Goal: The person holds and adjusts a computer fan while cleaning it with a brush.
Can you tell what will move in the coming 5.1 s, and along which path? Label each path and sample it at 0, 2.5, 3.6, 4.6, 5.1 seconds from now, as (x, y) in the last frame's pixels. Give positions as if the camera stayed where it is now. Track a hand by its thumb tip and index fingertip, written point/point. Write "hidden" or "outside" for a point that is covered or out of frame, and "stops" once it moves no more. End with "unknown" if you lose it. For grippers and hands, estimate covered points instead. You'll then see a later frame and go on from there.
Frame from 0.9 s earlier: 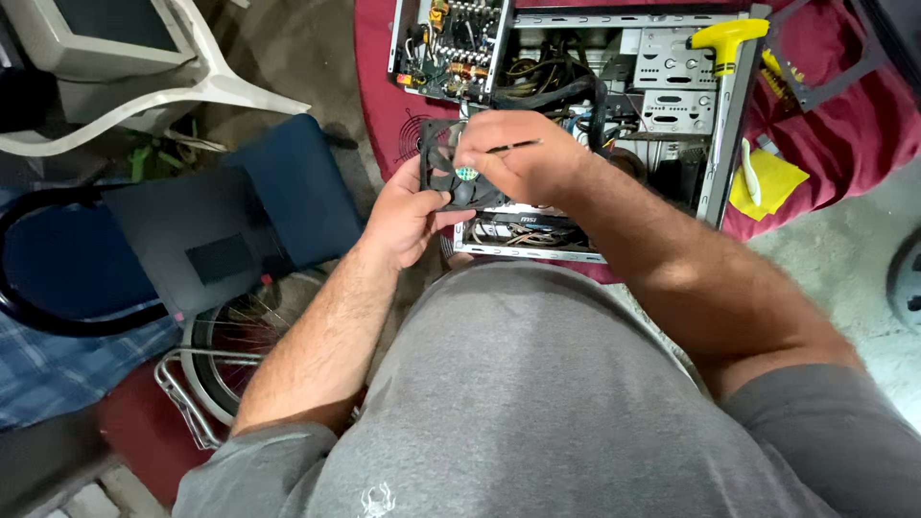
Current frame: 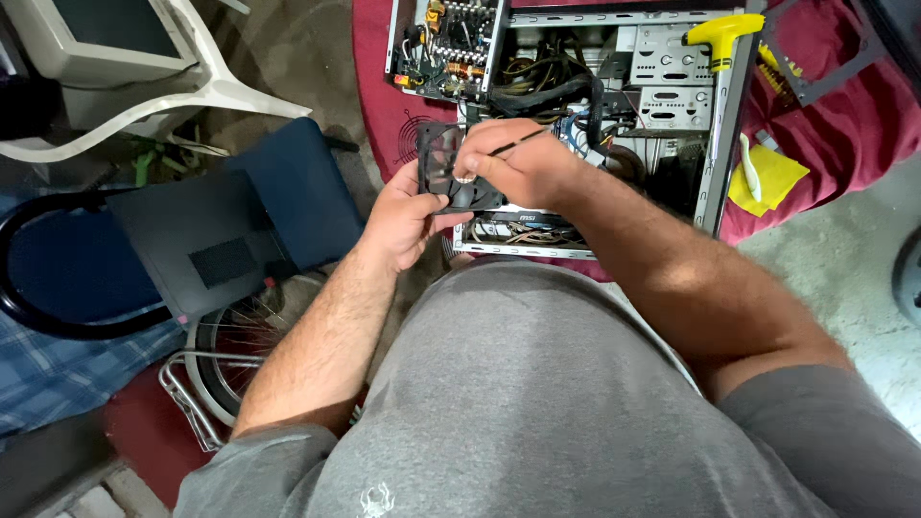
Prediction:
black computer fan: (459, 168) (466, 189) (455, 173) (442, 181) (443, 178)
thin black brush: (507, 148) hidden (522, 231) (443, 164) (445, 153)
left hand: (446, 199)/(445, 163) (445, 219)/(444, 172) (440, 210)/(435, 170) stops
right hand: (466, 156)/(458, 172) (659, 252)/(655, 237) (484, 215)/(478, 210) (424, 169)/(430, 180) (430, 160)/(441, 171)

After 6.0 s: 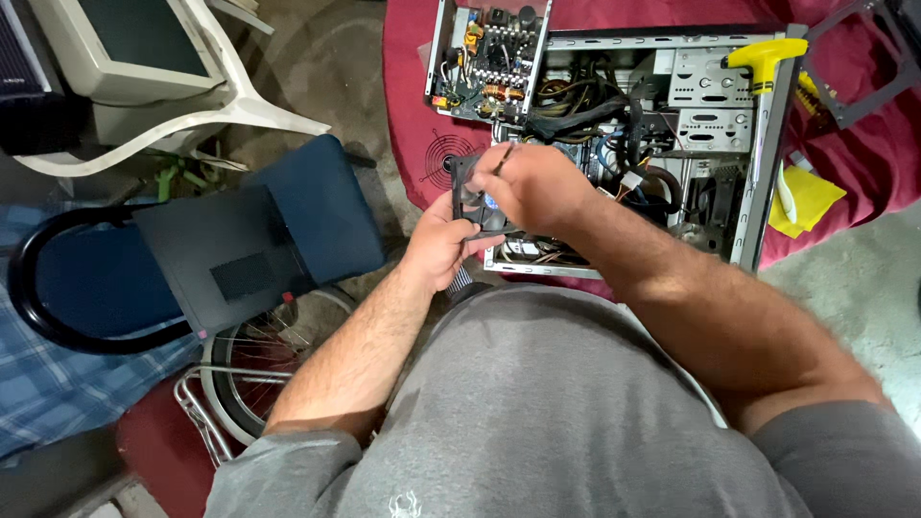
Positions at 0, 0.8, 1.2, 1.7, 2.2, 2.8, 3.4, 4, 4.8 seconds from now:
thin black brush: (497, 168) (516, 188) (526, 184) (530, 185) (504, 200) (495, 194) (504, 186) (519, 181) (506, 175)
right hand: (475, 174)/(479, 183) (495, 187)/(492, 201) (501, 187)/(496, 205) (503, 180)/(494, 195) (487, 196)/(489, 209) (477, 194)/(480, 201) (487, 185)/(479, 197) (494, 176)/(486, 191) (486, 178)/(487, 176)

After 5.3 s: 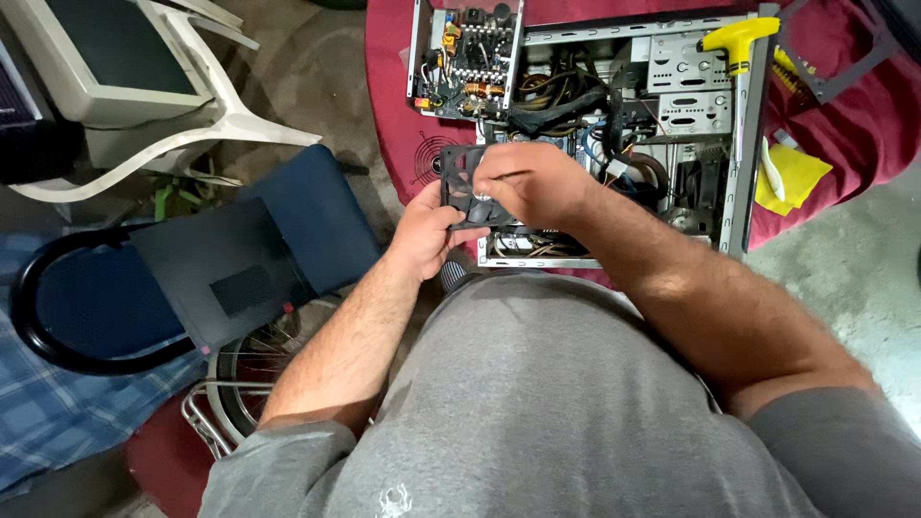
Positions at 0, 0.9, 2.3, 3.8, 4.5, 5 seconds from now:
thin black brush: (501, 177) (547, 160) (552, 255) (506, 202) (519, 189) (515, 181)
right hand: (477, 174)/(473, 186) (519, 161)/(502, 175) (530, 250)/(513, 241) (484, 205)/(484, 214) (490, 182)/(473, 187) (484, 169)/(478, 166)

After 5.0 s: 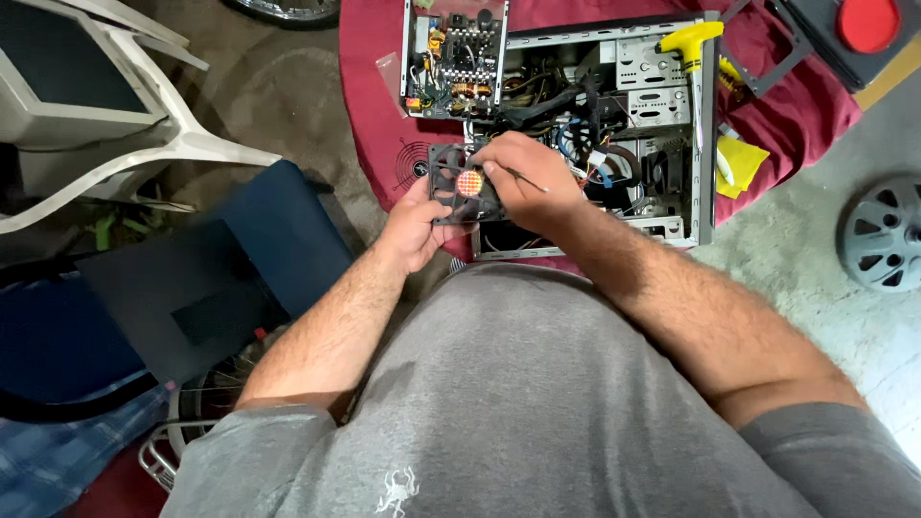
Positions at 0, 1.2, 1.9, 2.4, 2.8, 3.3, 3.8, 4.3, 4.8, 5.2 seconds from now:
thin black brush: (512, 173) (534, 175) (541, 157) (567, 162) (559, 159) (542, 169) (533, 174) (532, 172) (540, 176) (557, 171)
left hand: (450, 210)/(449, 173) (450, 204)/(452, 175) (471, 214)/(458, 181) (478, 215)/(466, 187) (473, 215)/(463, 183) (465, 215)/(457, 180) (469, 219)/(458, 178) stops
right hand: (483, 162)/(476, 161) (528, 181)/(513, 173) (515, 156)/(509, 155) (544, 164)/(536, 169) (527, 163)/(523, 164) (513, 170)/(510, 171) (511, 181)/(516, 183) (515, 181)/(513, 184) (516, 182)/(519, 181) (531, 181)/(530, 189)

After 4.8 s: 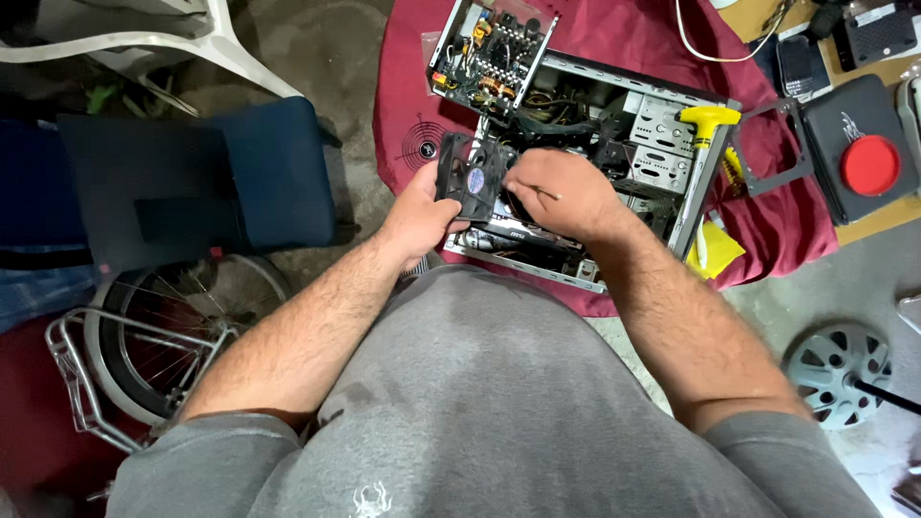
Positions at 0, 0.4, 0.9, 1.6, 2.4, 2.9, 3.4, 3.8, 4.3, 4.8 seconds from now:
black computer fan: (473, 180) (476, 175) (473, 178) (469, 181) (467, 179) (467, 178) (465, 180) (465, 176) (461, 179) (449, 157)
thin black brush: (532, 189) (550, 188) (556, 184) (533, 206) (530, 214) (529, 227) (550, 231) (507, 240) (496, 195) (521, 152)
left hand: (457, 208)/(457, 162) (460, 205)/(459, 159) (457, 206)/(458, 161) (454, 208)/(454, 165) (450, 206)/(452, 164) (453, 207)/(453, 165) (453, 204)/(450, 160) (450, 191)/(448, 158) (455, 216)/(433, 143) (434, 149)/(449, 126)
right hand: (509, 185)/(512, 187) (522, 189)/(520, 196) (525, 181)/(521, 195) (508, 201)/(503, 209) (507, 215)/(497, 215) (509, 220)/(503, 220) (525, 232)/(520, 236) (478, 238)/(480, 199) (487, 194)/(474, 181) (489, 141)/(481, 99)

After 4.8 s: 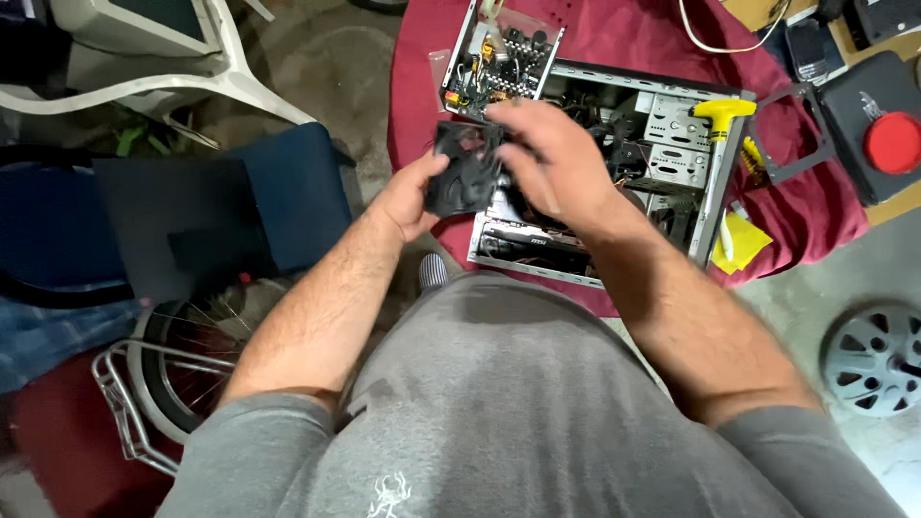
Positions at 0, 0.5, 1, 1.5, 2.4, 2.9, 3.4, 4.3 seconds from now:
thin black brush: (535, 158) (562, 165) (546, 181) (545, 186) (526, 211) (542, 171) (541, 160) (517, 198)
left hand: (448, 162)/(461, 137) (433, 155)/(467, 153) (454, 178)/(469, 149) (453, 174)/(465, 146) (452, 173)/(461, 148) (456, 181)/(463, 153) (453, 186)/(463, 153) (435, 172)/(451, 165)
right hand: (504, 150)/(493, 111) (538, 155)/(528, 148) (504, 160)/(488, 157) (505, 161)/(493, 153) (496, 184)/(481, 169) (516, 164)/(491, 158) (523, 156)/(503, 164) (499, 190)/(483, 193)

